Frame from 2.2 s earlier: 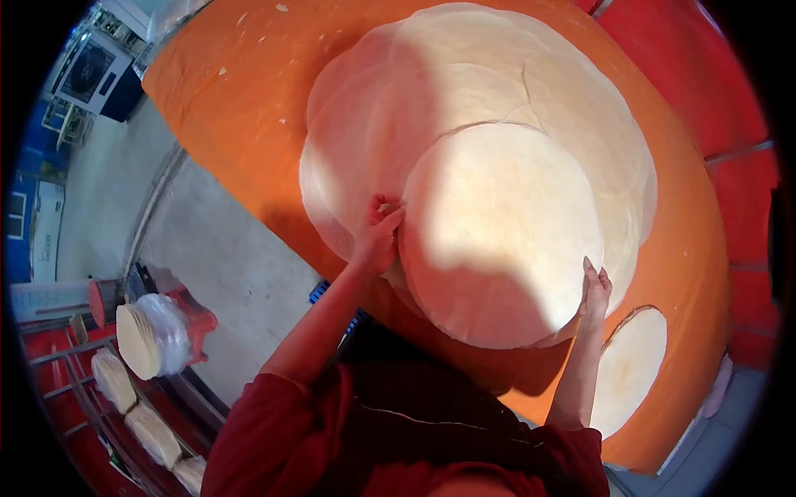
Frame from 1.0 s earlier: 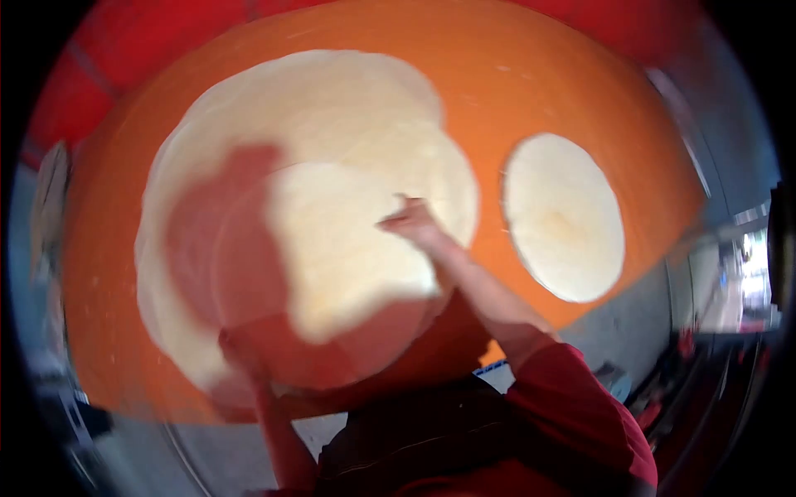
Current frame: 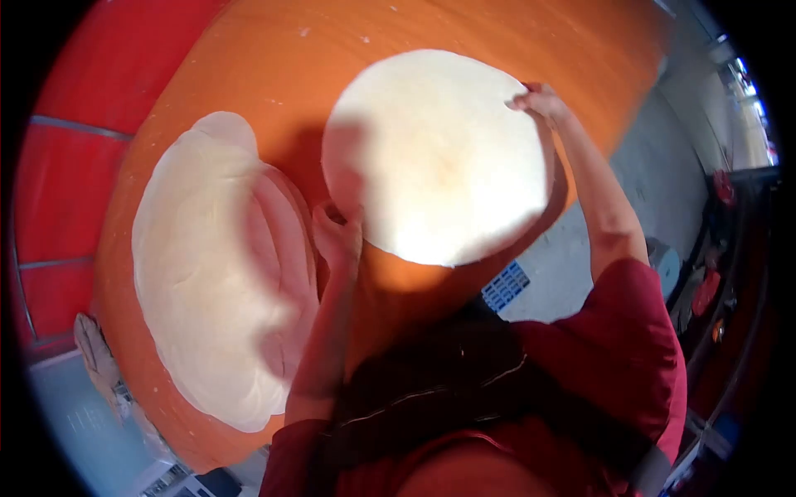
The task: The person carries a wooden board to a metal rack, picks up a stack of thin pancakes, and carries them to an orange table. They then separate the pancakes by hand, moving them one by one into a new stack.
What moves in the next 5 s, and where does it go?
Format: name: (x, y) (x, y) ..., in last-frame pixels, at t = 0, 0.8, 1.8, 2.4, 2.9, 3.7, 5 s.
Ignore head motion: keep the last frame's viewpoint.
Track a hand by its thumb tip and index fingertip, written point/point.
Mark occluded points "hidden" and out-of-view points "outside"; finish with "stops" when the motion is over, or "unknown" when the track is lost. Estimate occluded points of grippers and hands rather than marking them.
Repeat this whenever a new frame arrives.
stack of thin round pancakes: (435, 158) (335, 203) stops
stack of thin round pancakes: hidden hidden (133, 255) (189, 293) (196, 312) (143, 346) (151, 319)
left hand: (356, 207)/(340, 201) (279, 269)/(269, 263) (233, 336)/(230, 334) (232, 353)/(232, 351) (229, 362)/(221, 340) (206, 387)/(214, 387) (177, 348)/(176, 345)
right hand: (510, 102)/(512, 87) (375, 74)/(374, 67) (161, 252)/(159, 250) (241, 325)/(235, 321) (243, 355)/(222, 338) (174, 352)/(167, 354) (176, 329)/(164, 324)

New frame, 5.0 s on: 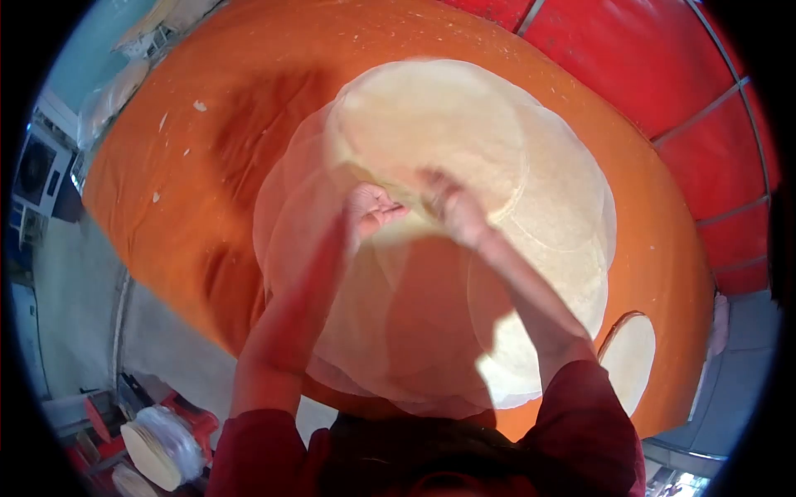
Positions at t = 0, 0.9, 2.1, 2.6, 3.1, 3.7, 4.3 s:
stack of thin round pancakes: (429, 139) (564, 164) (616, 182) (574, 283) (558, 293) (532, 280) (489, 304)
left hand: (386, 195)/(388, 189) (516, 222)/(515, 213) (494, 256)/(489, 240) (484, 332)/(486, 322) (507, 350)/(524, 314) (509, 266)/(537, 276) (406, 286)/(406, 276)
right hand: (431, 197)/(430, 170) (560, 205)/(553, 188) (633, 231)/(623, 209) (558, 335)/(551, 316) (523, 355)/(538, 329) (531, 395)/(531, 378) (583, 318)/(581, 301)

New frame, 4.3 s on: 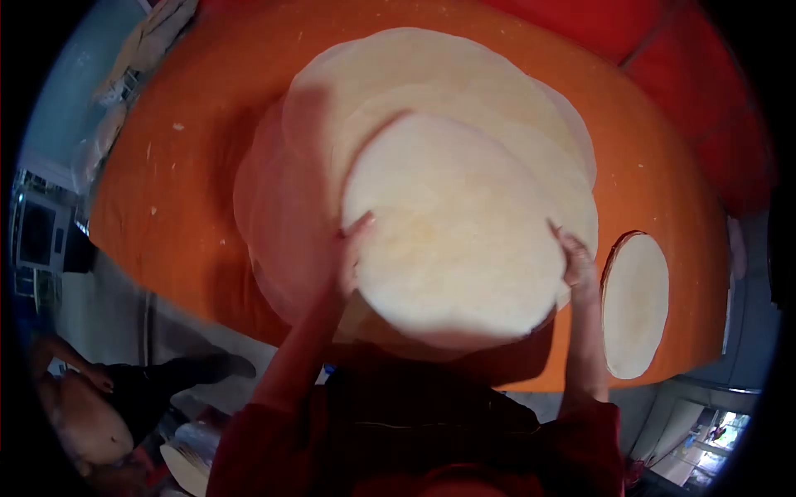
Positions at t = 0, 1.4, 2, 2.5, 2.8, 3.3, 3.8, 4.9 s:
stack of thin round pancakes: (453, 230) (456, 228) (471, 230) (471, 221) (466, 229) (489, 241) (468, 248) (485, 243)
left hand: (364, 225)/(367, 219) (413, 266)/(400, 216) (425, 281)/(392, 219) (417, 280)/(380, 222) (389, 248)/(370, 228) (402, 222)/(422, 221) (356, 203)/(351, 188) (357, 214)/(355, 202)
right hand: (561, 231)/(559, 216) (476, 278)/(472, 252) (530, 233)/(516, 238) (486, 174)/(492, 185) (533, 205)/(552, 194) (573, 308)/(545, 321) (539, 286)/(538, 280) (548, 291)/(571, 263)

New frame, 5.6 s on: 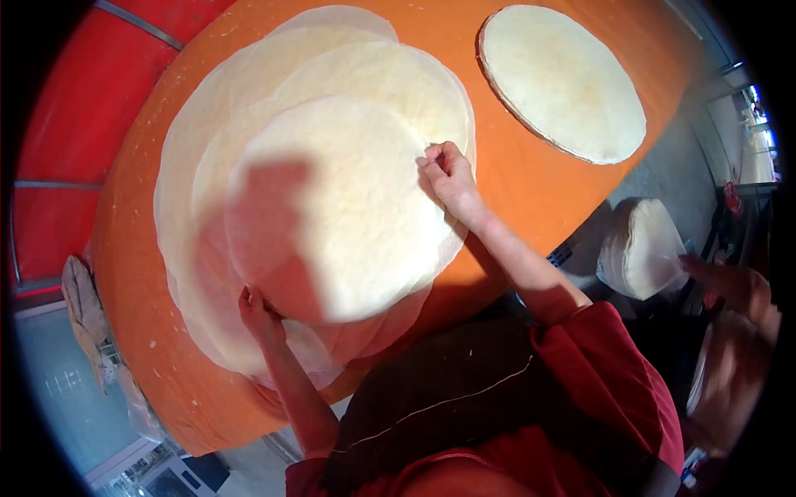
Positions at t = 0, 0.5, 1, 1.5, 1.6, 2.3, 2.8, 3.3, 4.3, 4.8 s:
stack of thin round pancakes: (338, 209) (337, 211) (319, 224) (308, 216) (307, 213) (288, 225) (313, 219) (325, 204) (339, 194) (339, 193)
left hand: (252, 288)/(251, 283) (253, 288)/(250, 283) (256, 298)/(251, 289) (287, 302)/(260, 281) (288, 298)/(260, 281) (266, 290)/(259, 275) (256, 297)/(252, 278) (268, 250)/(242, 250) (290, 245)/(270, 239) (265, 244)/(263, 229)
right hand: (422, 163)/(428, 159) (415, 163)/(423, 157) (423, 163)/(419, 152) (400, 112)/(400, 110) (397, 107)/(400, 103) (329, 289)/(306, 268) (436, 167)/(427, 183) (411, 145)/(424, 143) (410, 112)/(414, 107) (434, 158)/(434, 148)

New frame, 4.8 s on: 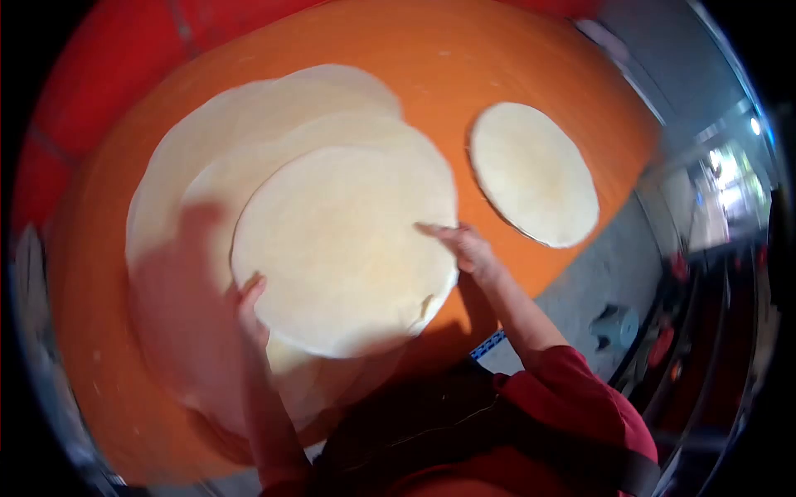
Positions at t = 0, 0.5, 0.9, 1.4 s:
stack of thin round pancakes: (345, 251) (424, 199) (541, 162) (546, 175)
left hand: (264, 285)/(260, 270) (302, 222)/(296, 204) (489, 180)/(481, 168) (496, 174)/(479, 161)
right hand: (432, 233)/(429, 223) (484, 184)/(486, 162) (577, 150)/(576, 140) (581, 159)/(583, 160)

